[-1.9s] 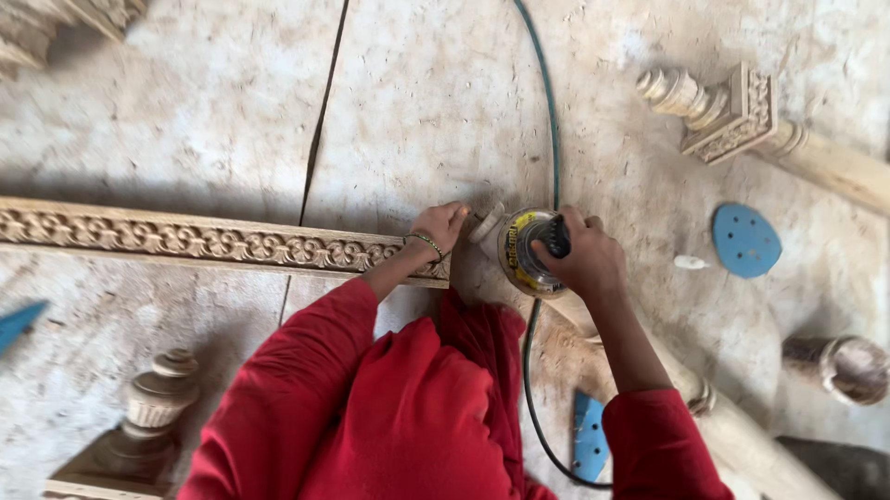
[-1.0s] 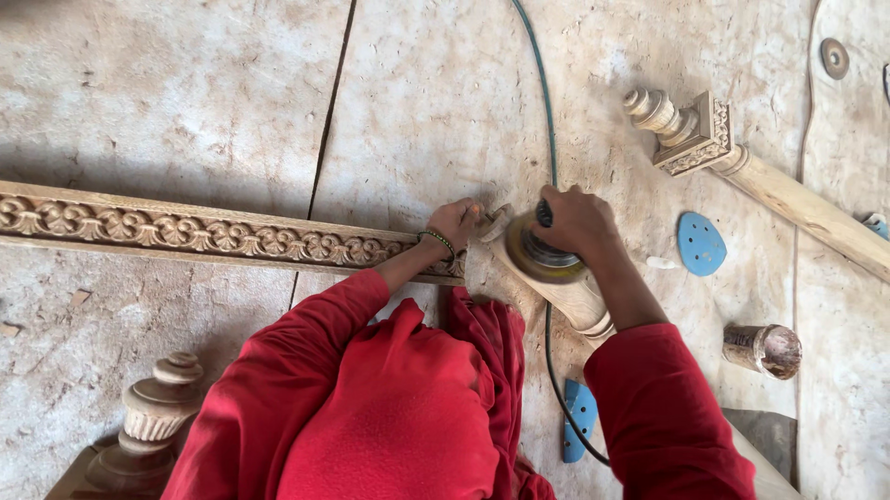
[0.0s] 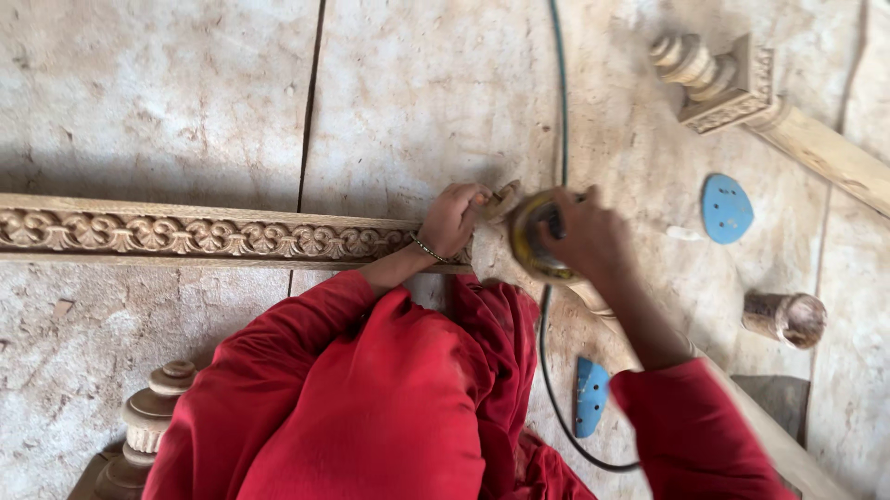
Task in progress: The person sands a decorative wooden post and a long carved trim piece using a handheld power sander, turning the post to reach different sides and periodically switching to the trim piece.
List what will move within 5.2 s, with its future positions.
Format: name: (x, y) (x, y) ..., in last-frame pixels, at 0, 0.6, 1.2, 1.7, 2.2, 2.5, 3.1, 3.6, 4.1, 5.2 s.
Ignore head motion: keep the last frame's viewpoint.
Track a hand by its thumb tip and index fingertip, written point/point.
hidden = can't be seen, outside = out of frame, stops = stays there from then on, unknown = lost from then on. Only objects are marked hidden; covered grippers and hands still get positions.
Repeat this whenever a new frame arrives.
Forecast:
black and yellow orbital sander: (548, 235) (531, 241) (574, 205) (582, 202) (563, 246) (539, 269) (558, 237) (552, 240) (564, 280) (624, 290)
left hand: (479, 199)/(485, 194) (478, 186)/(480, 184) (461, 210)/(467, 204) (472, 234)/(482, 221) (474, 226)/(480, 215) (468, 227)/(478, 217) (466, 235)/(471, 225) (469, 235)/(475, 224) (460, 233)/(466, 224) (650, 289)/(664, 261)
right hand: (537, 231)/(557, 196) (526, 232)/(544, 201) (558, 183)/(569, 163) (568, 186)/(571, 171) (546, 230)/(556, 214) (529, 260)/(538, 233) (546, 219)/(556, 206) (548, 221)/(556, 204) (554, 278)/(575, 252) (619, 290)/(645, 268)

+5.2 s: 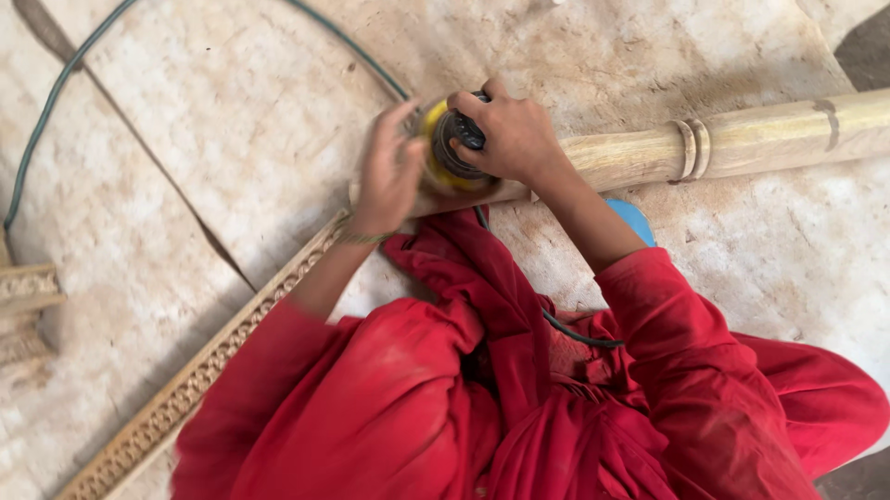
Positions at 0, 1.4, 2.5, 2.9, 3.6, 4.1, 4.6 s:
black and yellow orbital sander: (460, 143) (471, 133) (432, 165) (369, 163) (373, 157) (378, 185) (503, 176)
left hand: (418, 141)/(414, 102) (475, 57)/(484, 56) (439, 90)/(448, 84) (265, 154)/(277, 151) (281, 174)/(299, 173) (273, 154)/(297, 155) (327, 165)/(329, 152)
right hand: (456, 147)/(454, 107) (464, 119)/(473, 103) (423, 155)/(431, 125) (358, 159)/(351, 129) (359, 156)/(353, 127) (356, 201)/(338, 179) (493, 201)/(481, 159)

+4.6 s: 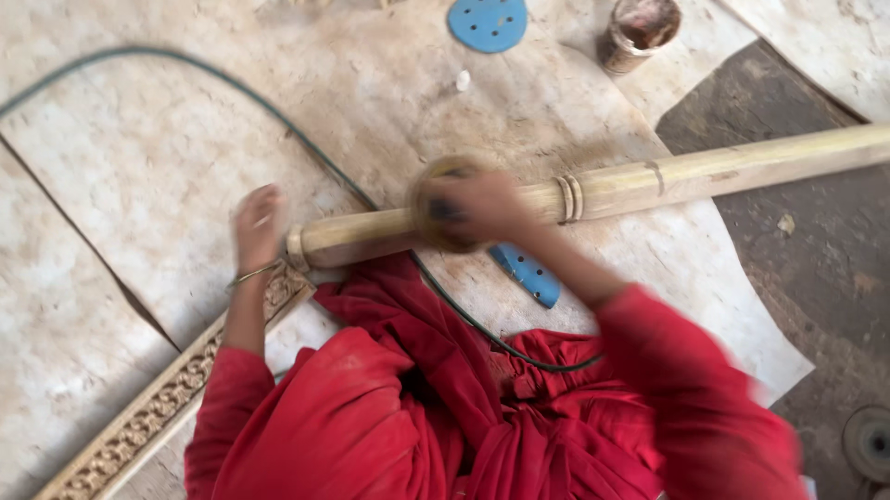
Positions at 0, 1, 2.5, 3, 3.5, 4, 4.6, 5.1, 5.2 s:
black and yellow orbital sander: (455, 206) (683, 286) (683, 286) (686, 292) (642, 273) (479, 207) stops
long turned wooden post: (570, 199) (575, 207) (594, 175) (604, 170) (612, 179) (699, 166) (704, 165) (715, 169) (716, 166)
left hand: (280, 200)/(280, 189) (330, 282)/(339, 222) (345, 238)/(348, 179) (350, 248)/(353, 191) (355, 255)/(357, 197) (413, 252)/(418, 198) (421, 247)/(423, 201) (422, 229)/(427, 202) (423, 223)/(427, 201)
right hand: (445, 228)/(433, 193) (597, 241)/(625, 221) (633, 245)/(645, 223) (693, 267)/(773, 272) (682, 267)/(723, 255) (514, 205)/(513, 162) stops

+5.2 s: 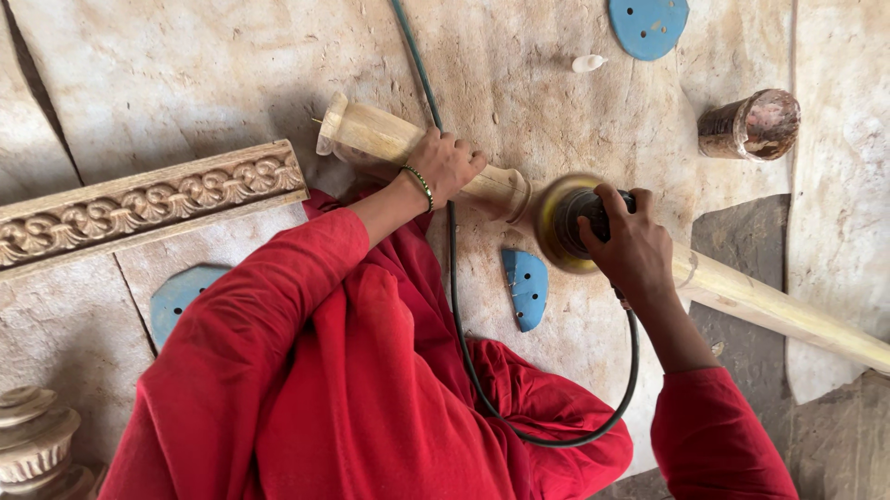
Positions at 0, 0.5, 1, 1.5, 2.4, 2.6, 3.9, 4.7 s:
black and yellow orbital sander: (584, 224) (581, 216) (581, 226) (565, 257) (567, 213) (570, 213) (560, 250) (567, 242)
long turned wooden post: (679, 268) (680, 285) (694, 294) (650, 276) (614, 273) (614, 275) (641, 265) (670, 292)
left hand: (455, 177)/(474, 157) (467, 184)/(478, 169) (465, 189)/(476, 173) (467, 192)/(479, 175) (463, 201)/(474, 181) (461, 201)/(472, 181) (465, 190)/(478, 174) (462, 203)/(473, 185)
right hand: (578, 224)/(600, 188) (580, 209)/(600, 178) (579, 212)/(596, 183) (559, 265)/(576, 232) (562, 198)/(576, 169) (567, 197)/(582, 165) (550, 259)/(563, 230) (561, 239)/(575, 206)

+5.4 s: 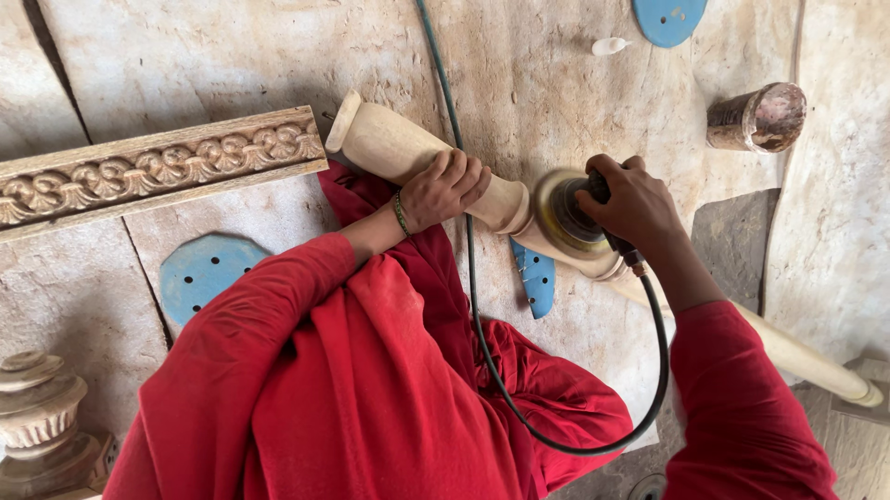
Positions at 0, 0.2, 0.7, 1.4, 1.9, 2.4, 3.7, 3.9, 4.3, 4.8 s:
black and yellow orbital sander: (581, 210) (583, 209) (575, 240) (567, 240) (590, 224) (584, 220) (580, 226) (576, 225) (578, 223) (578, 210)
long turned wooden post: (620, 274) (623, 276) (672, 296) (657, 290) (627, 282) (622, 279) (614, 274) (606, 278) (610, 280) (615, 274)
right hand: (579, 197)/(591, 168) (581, 197)/(593, 170) (568, 240)/(581, 209) (556, 247)/(567, 220) (589, 216)/(601, 190) (581, 213)/(592, 185) (574, 224)/(586, 192) (572, 220)/(584, 190) (574, 214)/(587, 185) (574, 198)/(584, 173)

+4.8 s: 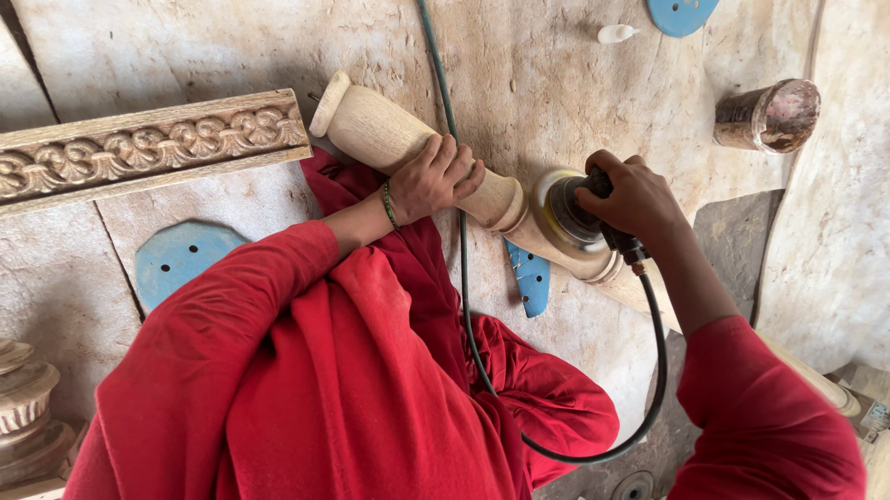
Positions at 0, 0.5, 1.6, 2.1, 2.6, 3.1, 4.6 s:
black and yellow orbital sander: (581, 208) (585, 203) (630, 374) (585, 279) (562, 206) (556, 211) (583, 177)
long turned wooden post: (617, 278) (617, 268) (621, 269) (614, 241) (622, 257) (629, 267) (599, 251)
left hand: (465, 180)/(479, 160) (462, 173)/(474, 153) (429, 191)/(467, 151) (487, 112)/(492, 108) (489, 113)/(498, 112) (482, 114)/(487, 111) (482, 117)/(485, 110)
right hand: (578, 196)/(590, 170) (579, 183)/(591, 162) (618, 386)/(652, 364) (574, 291)/(604, 266) (548, 225)/(570, 205) (545, 226)/(567, 197) (581, 162)/(599, 132)

